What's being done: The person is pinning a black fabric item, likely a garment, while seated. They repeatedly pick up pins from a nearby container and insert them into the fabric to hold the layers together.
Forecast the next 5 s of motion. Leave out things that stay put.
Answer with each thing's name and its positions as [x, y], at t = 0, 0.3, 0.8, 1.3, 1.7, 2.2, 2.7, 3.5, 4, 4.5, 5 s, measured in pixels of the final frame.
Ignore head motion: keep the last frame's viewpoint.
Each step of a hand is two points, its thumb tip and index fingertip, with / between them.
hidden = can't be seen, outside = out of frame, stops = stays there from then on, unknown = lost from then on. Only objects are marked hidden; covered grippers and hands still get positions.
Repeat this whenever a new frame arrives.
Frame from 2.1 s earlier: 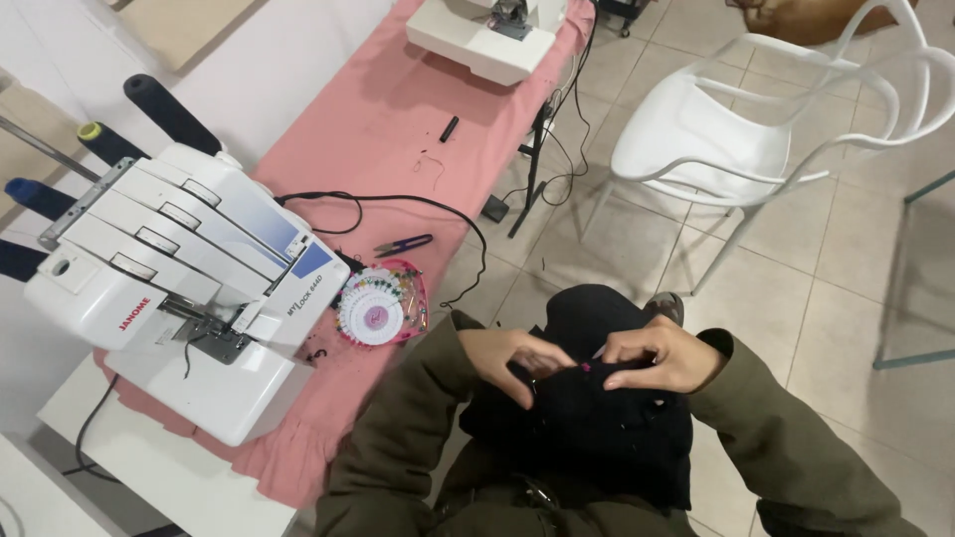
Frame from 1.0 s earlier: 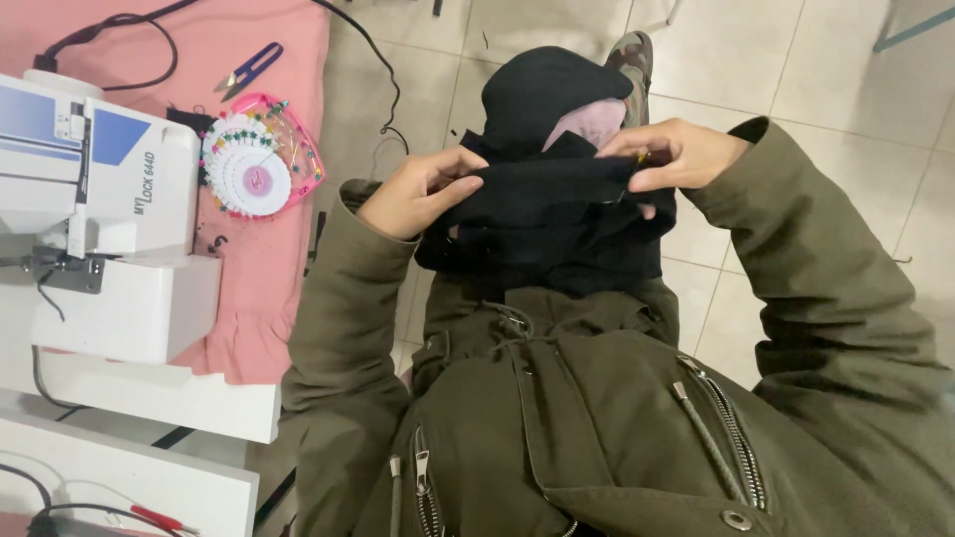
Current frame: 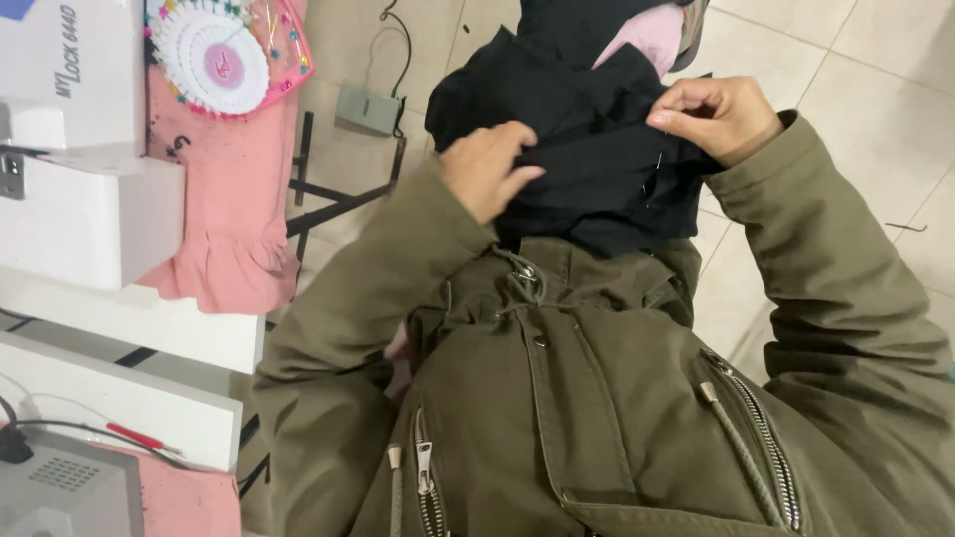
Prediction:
black fabric band: [597, 161] [617, 165] [620, 134] [611, 168] [607, 175] [580, 163] [577, 169] [572, 171] [566, 170] stops
left hand: [529, 170]/[522, 145] [571, 162]/[552, 146] [580, 156]/[561, 143] [588, 157]/[567, 145] [570, 158]/[563, 148] [551, 165]/[547, 147] [545, 173]/[545, 152] [550, 172]/[541, 151] [549, 178]/[544, 152] [537, 191]/[535, 152] [544, 183]/[535, 160]
right hand: [657, 120]/[654, 118] [717, 204]/[646, 182] outside [279, 54]/[253, 37] outside [567, 129]/[552, 122] [586, 150]/[568, 137] [581, 153]/[574, 143] [566, 152]/[557, 145] [570, 174]/[565, 166] [578, 166]/[572, 159]

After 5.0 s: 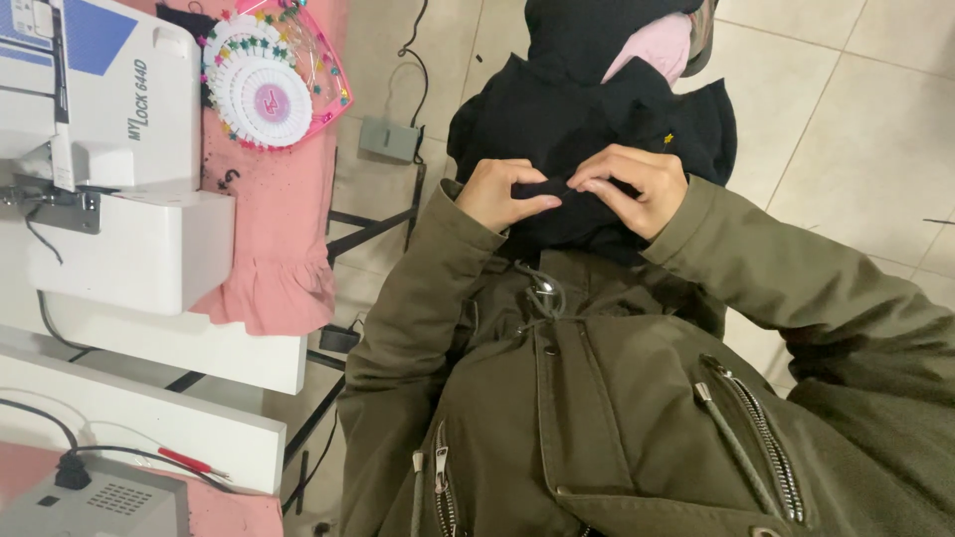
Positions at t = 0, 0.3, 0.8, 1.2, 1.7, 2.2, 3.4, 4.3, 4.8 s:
black fabric band: [575, 188] [578, 180] [574, 186] [567, 186] [577, 191] [587, 182] [616, 220] [625, 132] [720, 80]
white-headed sewing pin: hidden hidden hidden hidden [581, 186] [595, 176] [616, 213] [531, 32] [555, 72]
left hand: [556, 205]/[546, 184] [558, 196]/[544, 179] [557, 192]/[544, 163] [557, 204]/[550, 173] [570, 211]/[574, 182] [584, 200]/[586, 170] [608, 223]/[614, 198] [515, 85]/[578, 72] [393, 63]/[475, 11]
right hand: [586, 187]/[579, 182] [584, 187]/[577, 181] [577, 179]/[571, 177] [572, 155]/[565, 157] [580, 162]/[571, 165] [596, 144]/[584, 153] [628, 180]/[615, 189] [729, 217]/[686, 206] [899, 202]/[931, 194]

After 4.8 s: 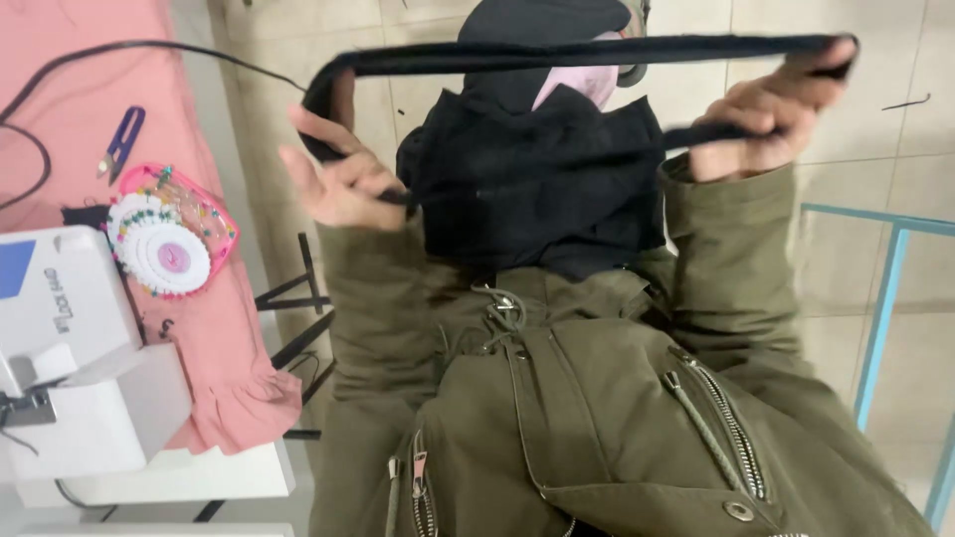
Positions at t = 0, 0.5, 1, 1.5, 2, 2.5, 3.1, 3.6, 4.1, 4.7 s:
black fabric band: [575, 60] [560, 92] [576, 182] [539, 178] [529, 148] [527, 159] [521, 181] [523, 202] [533, 198] [568, 233]
white-headed sewing pin: [428, 108] [467, 117] [505, 145] [536, 166] [562, 184] [563, 200] [558, 221] [567, 230] [570, 226] hidden
teal-headed sewing pin: hidden [628, 128] [640, 147] [660, 180] [522, 39] [524, 51] [443, 106] [551, 137] [572, 125] hidden
left hand: [287, 156]/[331, 91] [300, 124]/[328, 50] [452, 124]/[503, 99] [388, 154]/[410, 165] [393, 101]/[414, 76] [456, 147]/[446, 82] [404, 218]/[414, 188] [432, 296]/[468, 276] [420, 279]/[453, 251] [319, 290]/[328, 264]
right hand: [824, 98]/[843, 84] [787, 63]/[788, 22] [596, 157]/[529, 154] [739, 232]/[669, 246] [665, 79]/[632, 76] [618, 134]/[651, 80] [616, 221]/[632, 187] [632, 161]/[635, 132] [653, 150]/[663, 138] [770, 189]/[779, 184]

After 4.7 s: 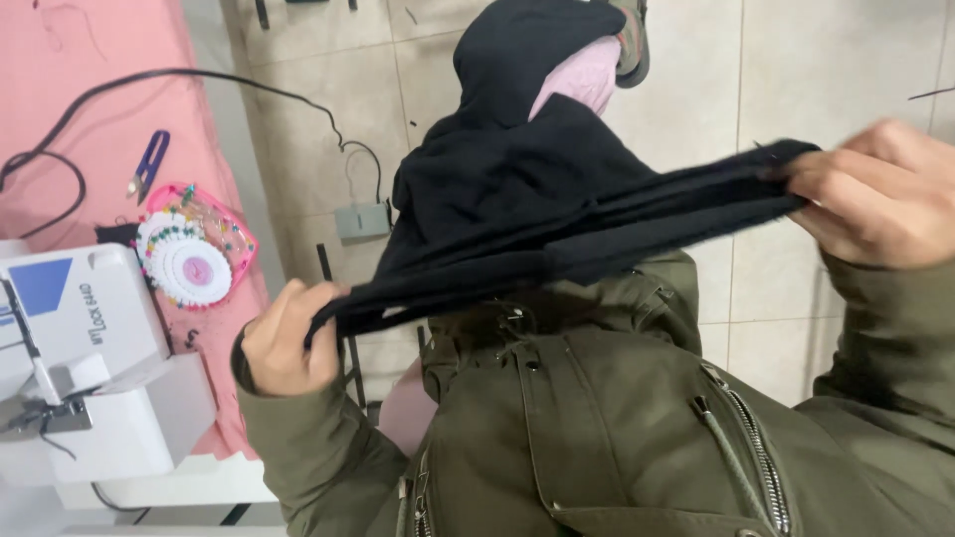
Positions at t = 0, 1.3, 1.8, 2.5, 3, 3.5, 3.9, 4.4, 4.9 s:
black fabric band: [575, 239] [543, 194] [536, 197] [528, 217] [532, 219] [537, 225] [546, 224] [530, 238] [538, 218]
teal-headed sewing pin: hidden [523, 176] hidden hidden hidden hidden hidden hidden [550, 126]
left hand: [329, 305]/[336, 280] [513, 200]/[508, 177] [514, 200]/[505, 180] [512, 219]/[512, 197] [524, 223]/[510, 203] [531, 231]/[514, 211] [512, 236]/[525, 212] [504, 253]/[537, 234] [504, 216]/[510, 194]
right hand: [784, 183]/[794, 179] [546, 243]/[545, 237] [544, 243]/[534, 232] [542, 208]/[544, 194] [541, 211]/[547, 196] [550, 216]/[554, 205] [575, 210]/[578, 197] [527, 228]/[509, 229] [568, 120]/[564, 113]

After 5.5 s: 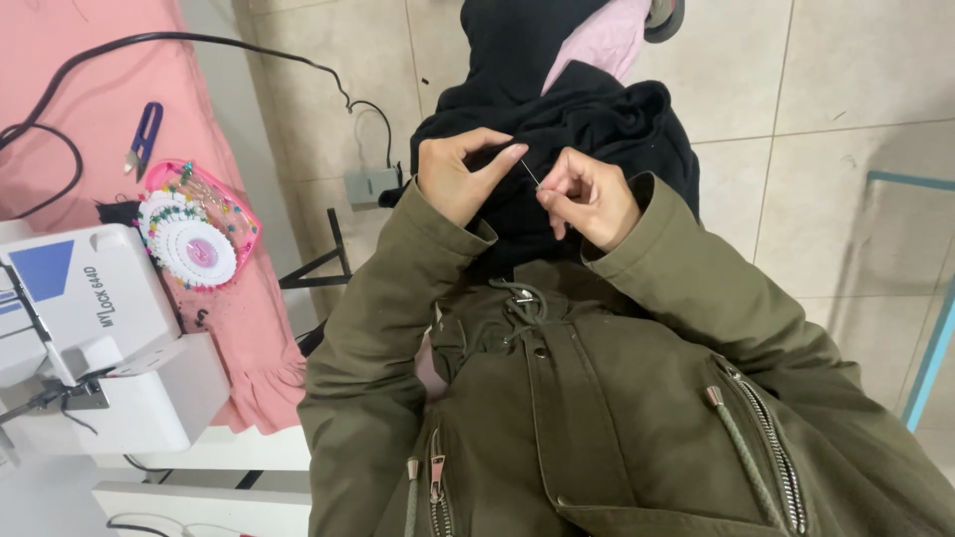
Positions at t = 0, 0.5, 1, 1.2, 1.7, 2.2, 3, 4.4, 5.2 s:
black fabric band: [530, 186] [539, 188] [547, 164] [556, 164] [536, 180] [536, 180] [514, 184] [530, 130] [524, 135]
black garment: [552, 131] [554, 129] [558, 128] [556, 128] [558, 128] [557, 128] [524, 148] [541, 128] [548, 137]
white-headed sewing pin: hidden hidden hidden hidden hidden hidden [597, 219] [587, 156] [558, 159]
teal-headed sewing pin: [530, 173] [540, 176] [544, 180] [541, 167] [539, 180] [557, 180] [590, 181] [562, 97] [537, 110]
left hand: [520, 150]/[511, 137] [531, 162]/[524, 145] [528, 179]/[538, 154] [531, 193]/[544, 167] [523, 160]/[517, 147] [523, 167]/[528, 157] [441, 202]/[437, 157] [424, 136]/[409, 91] [420, 177]/[379, 119]
right hand: [543, 194]/[552, 195] [551, 195]/[554, 194] [545, 195]/[555, 194] [548, 196]/[555, 191] [544, 194]/[549, 193] [548, 191]/[553, 192] [568, 170]/[587, 132] [627, 74]/[631, 35] [673, 103]/[671, 29]

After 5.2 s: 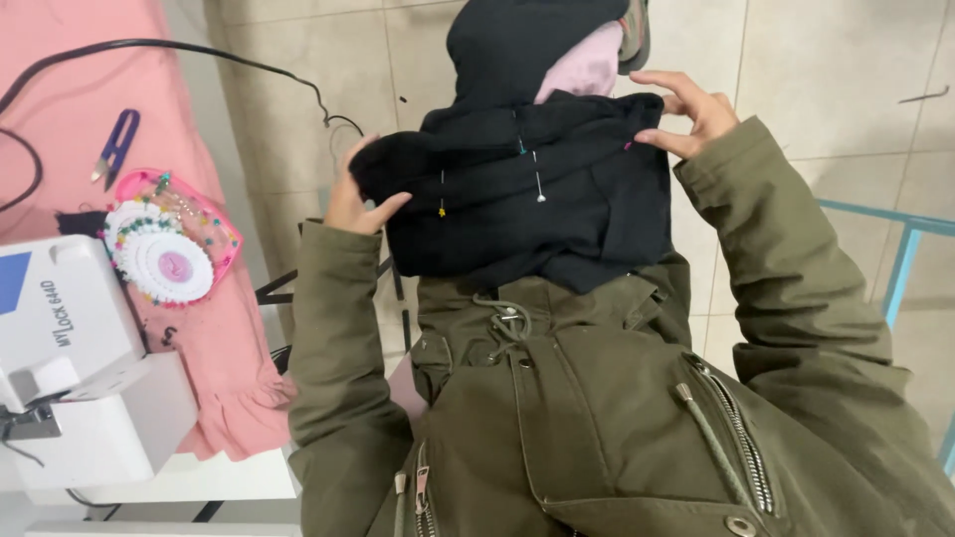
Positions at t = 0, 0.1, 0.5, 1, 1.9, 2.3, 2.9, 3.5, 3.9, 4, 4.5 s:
black fabric band: [507, 161] [511, 160] [514, 162] [513, 168] [522, 181] [537, 230] [498, 177] [610, 146] [628, 146] [629, 147] [629, 165]
black garment: [530, 164] [530, 167] [529, 164] [525, 165] [532, 169] [520, 178] [513, 172] [538, 172] [553, 182] [562, 183] [561, 190]
white-headed sewing pin: [539, 185] [542, 186] [540, 186] [534, 193] [548, 209] hidden hidden hidden hidden [530, 219] [538, 224]
teal-headed sewing pin: [521, 139] [525, 141] [522, 140] [515, 148] [532, 153] [554, 230] hidden hidden hidden hidden hidden
left hand: [403, 194]/[366, 137] [410, 187]/[364, 118] [433, 198]/[418, 134] [415, 205]/[410, 180] [411, 244]/[404, 213] [381, 314]/[371, 298] [380, 264]/[368, 217] [590, 165]/[594, 133] [614, 153]/[618, 132] [597, 162]/[608, 145] [610, 152]/[616, 143]
right hand: [643, 141]/[642, 76] [645, 142]/[644, 79] [627, 158]/[613, 120] [622, 165]/[598, 125] [637, 201]/[662, 174] [712, 243]/[728, 213] [661, 155]/[634, 141] [664, 162]/[639, 150] [681, 161]/[656, 149] [689, 165]/[669, 155] [695, 171]/[667, 165]

